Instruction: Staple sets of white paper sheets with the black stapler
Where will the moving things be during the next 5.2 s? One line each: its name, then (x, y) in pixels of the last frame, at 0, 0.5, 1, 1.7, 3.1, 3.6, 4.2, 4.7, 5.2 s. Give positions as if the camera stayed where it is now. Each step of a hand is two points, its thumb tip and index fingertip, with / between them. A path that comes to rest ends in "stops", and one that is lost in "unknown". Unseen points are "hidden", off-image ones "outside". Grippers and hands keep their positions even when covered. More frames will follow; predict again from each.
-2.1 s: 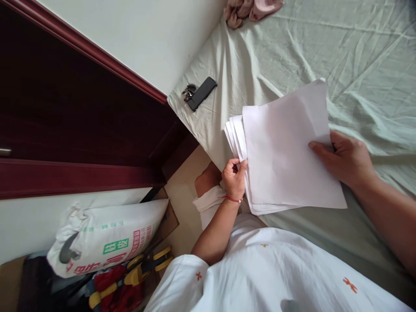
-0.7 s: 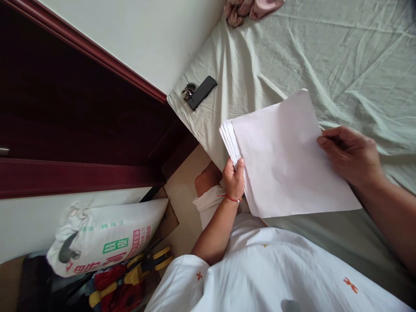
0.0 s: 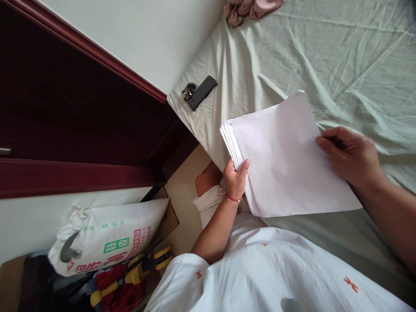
stack of white paper sheets: (286, 159) (286, 162) (283, 160) (236, 137) (291, 161) (284, 149) (277, 137) (296, 176) (315, 178)
left hand: (249, 159)/(244, 156) (247, 158)/(244, 158) (245, 158)/(242, 156) (214, 149)/(206, 143) unknown
right hand: (317, 141)/(317, 143) (315, 143)/(316, 144) (314, 144)/(318, 135) (296, 176)/(297, 185) (325, 158)/(308, 146) unknown

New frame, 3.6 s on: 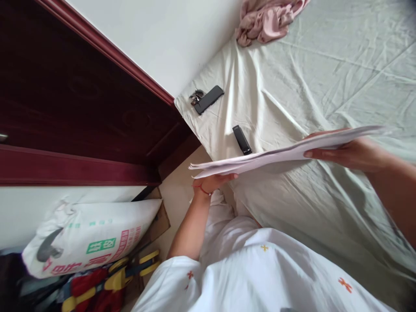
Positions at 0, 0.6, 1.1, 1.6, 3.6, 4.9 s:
stack of white paper sheets: (282, 156) (276, 145) (291, 181) (308, 185) (307, 150) (299, 165)

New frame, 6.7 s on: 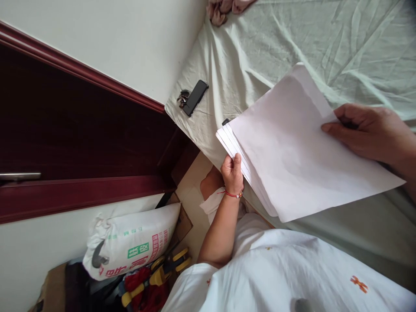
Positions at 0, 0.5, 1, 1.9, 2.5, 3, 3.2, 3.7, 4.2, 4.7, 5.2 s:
stack of white paper sheets: (302, 149) (301, 145) (301, 149) (295, 146) (293, 149) stops
right hand: (324, 129)/(328, 130) (325, 127)/(329, 128) (324, 130)/(325, 130) (324, 127)/(323, 125) (322, 130)/(321, 129) (321, 131)/(320, 131) (322, 131)/(320, 130) (322, 130)/(320, 129) (324, 126)/(322, 128) (322, 129)/(321, 128) (323, 127)/(320, 125)

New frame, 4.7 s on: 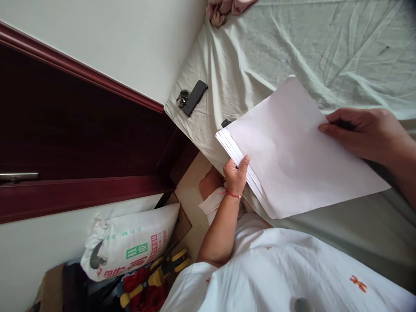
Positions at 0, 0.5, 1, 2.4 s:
stack of white paper sheets: (294, 152) (294, 151) (291, 155) (288, 157)
left hand: (248, 155)/(245, 164) (248, 155)/(246, 158) (248, 155)/(246, 155) (244, 154)/(242, 151)
right hand: (320, 130)/(319, 129) (321, 128)/(319, 125) (322, 127)/(321, 119) (321, 132)/(319, 130)

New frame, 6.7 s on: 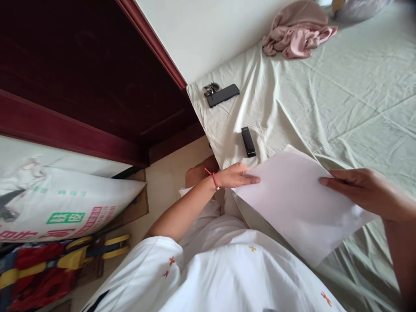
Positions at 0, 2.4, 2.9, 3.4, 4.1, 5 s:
stack of white paper sheets: (301, 198) (298, 176) (293, 178) (291, 181) (292, 184) (290, 186)
left hand: (261, 184)/(247, 185) (241, 159)/(244, 157) (255, 168)/(249, 173) (251, 165)/(248, 170) (249, 163)/(246, 172) (245, 161)/(246, 163)
right hand: (320, 185)/(318, 185) (323, 174)/(317, 171) (308, 175)/(313, 176) (311, 174)/(312, 176) (313, 174)/(314, 174) (311, 176)/(311, 178)

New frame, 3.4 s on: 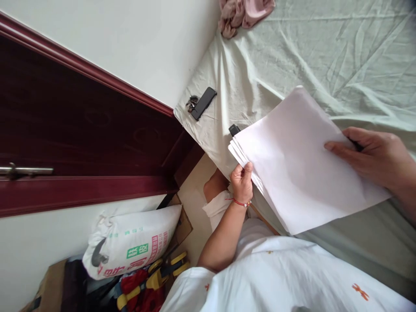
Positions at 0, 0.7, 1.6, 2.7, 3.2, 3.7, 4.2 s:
left hand: (250, 163)/(252, 167) (246, 162)/(250, 170) (242, 161)/(247, 161) (244, 161)/(248, 161) (243, 161)/(247, 168) (241, 161)/(245, 160) (240, 162)/(244, 159)
right hand: (327, 145)/(332, 146) (330, 145)/(333, 143) (327, 148)/(331, 150) (330, 143)/(332, 143) (337, 139)/(338, 139) (334, 145)/(335, 146) (335, 144)/(336, 143)

